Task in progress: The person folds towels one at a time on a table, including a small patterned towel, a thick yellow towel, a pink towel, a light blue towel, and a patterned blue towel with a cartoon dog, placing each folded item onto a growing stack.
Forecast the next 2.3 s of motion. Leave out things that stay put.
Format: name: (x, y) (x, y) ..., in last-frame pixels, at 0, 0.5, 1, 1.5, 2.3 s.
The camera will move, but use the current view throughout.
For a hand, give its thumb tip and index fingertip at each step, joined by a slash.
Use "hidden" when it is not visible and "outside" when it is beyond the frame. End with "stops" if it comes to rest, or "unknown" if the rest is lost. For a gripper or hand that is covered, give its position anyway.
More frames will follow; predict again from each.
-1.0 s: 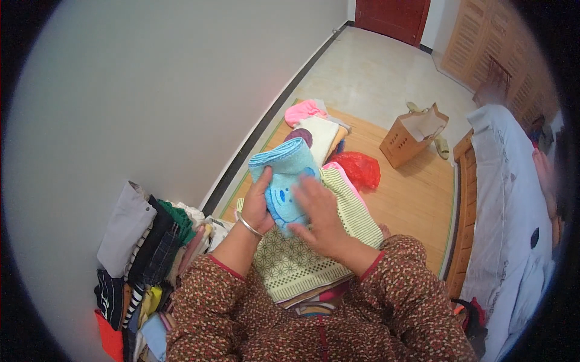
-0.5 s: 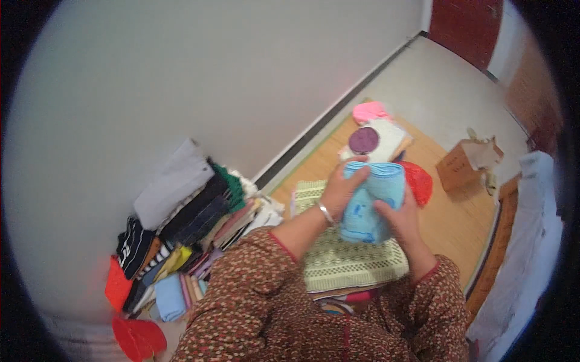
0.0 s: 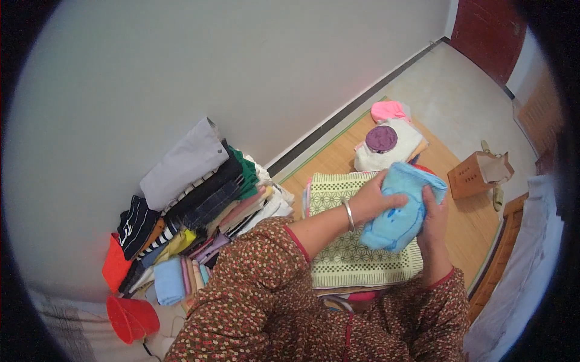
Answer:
blue towel with cartoon dog: (404, 206) (402, 184) (400, 186) (394, 175) (294, 159)
left hand: (407, 197)/(403, 179) (399, 193)/(394, 169) (398, 198)/(394, 171) (392, 184)/(389, 162) (289, 159)/(283, 157)
right hand: (426, 188)/(424, 177) (402, 203)/(412, 184) (405, 202)/(412, 186) (401, 202)/(413, 180) (367, 248)/(368, 223)

